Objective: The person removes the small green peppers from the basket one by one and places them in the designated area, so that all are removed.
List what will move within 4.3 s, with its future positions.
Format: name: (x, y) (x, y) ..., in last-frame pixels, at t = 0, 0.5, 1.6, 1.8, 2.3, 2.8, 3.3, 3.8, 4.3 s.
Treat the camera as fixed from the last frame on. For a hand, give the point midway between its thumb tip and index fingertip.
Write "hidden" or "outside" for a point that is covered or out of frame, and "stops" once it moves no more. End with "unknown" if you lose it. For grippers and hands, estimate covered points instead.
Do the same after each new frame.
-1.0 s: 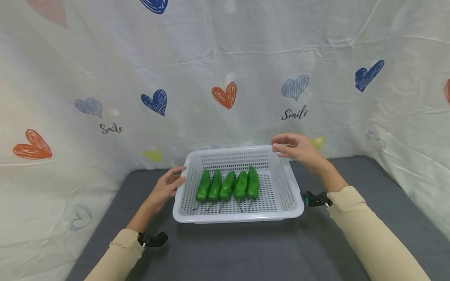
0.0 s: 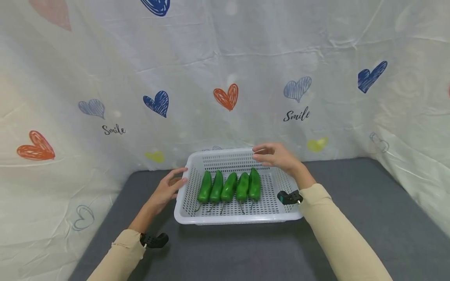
small green pepper: (255, 185) (255, 185) (255, 185) (255, 185) (254, 186) (253, 185) (252, 186) (250, 184) (245, 177)
right hand: (252, 155) (249, 160) (247, 170) (246, 173) (246, 176) (244, 175) (243, 174) (242, 170) (239, 161)

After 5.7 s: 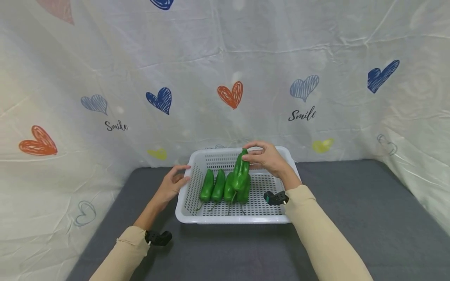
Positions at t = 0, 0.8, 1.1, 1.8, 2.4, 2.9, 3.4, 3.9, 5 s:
small green pepper: (240, 171) (255, 161) (264, 159) (289, 165) (313, 167) (322, 175) (322, 178) (317, 177) (311, 178)
right hand: (242, 153) (255, 141) (264, 139) (286, 144) (311, 145) (318, 156) (318, 159) (313, 160) (305, 163)

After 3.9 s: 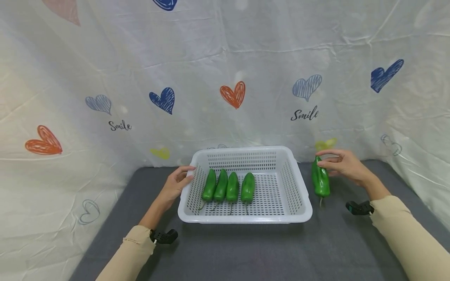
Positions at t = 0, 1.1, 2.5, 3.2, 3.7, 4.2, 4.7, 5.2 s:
right hand: (316, 160) (308, 163) (321, 156) (311, 150) (297, 143) (278, 134) (261, 135) (248, 138)

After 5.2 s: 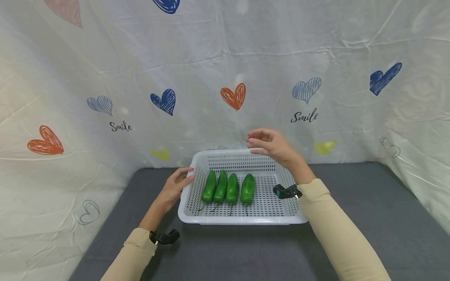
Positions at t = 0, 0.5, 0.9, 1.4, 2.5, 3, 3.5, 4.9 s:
right hand: (248, 140) (244, 146) (243, 150) (242, 158) (242, 173) (246, 172) (244, 177) (239, 182)

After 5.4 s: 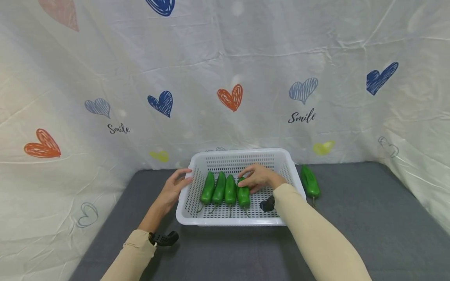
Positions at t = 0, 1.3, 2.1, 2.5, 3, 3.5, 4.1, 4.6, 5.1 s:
small green pepper: (243, 192) (243, 185) (243, 173) (245, 168) (250, 164) (263, 160) (284, 161) (309, 161) (325, 164)
right hand: (237, 182) (237, 174) (238, 161) (240, 154) (245, 150) (259, 146) (281, 146) (306, 145) (322, 149)

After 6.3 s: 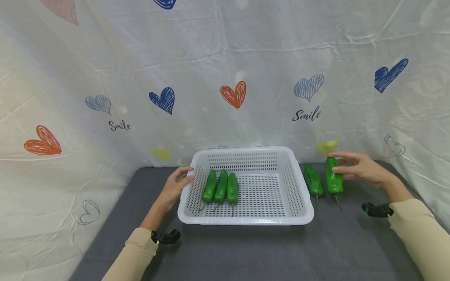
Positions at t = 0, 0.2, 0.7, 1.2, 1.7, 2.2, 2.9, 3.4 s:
small green pepper: (334, 176) (332, 177) (330, 179) stops
right hand: (330, 163) (328, 165) (326, 167) (327, 168) (327, 169) (327, 170) (334, 164) (324, 155)

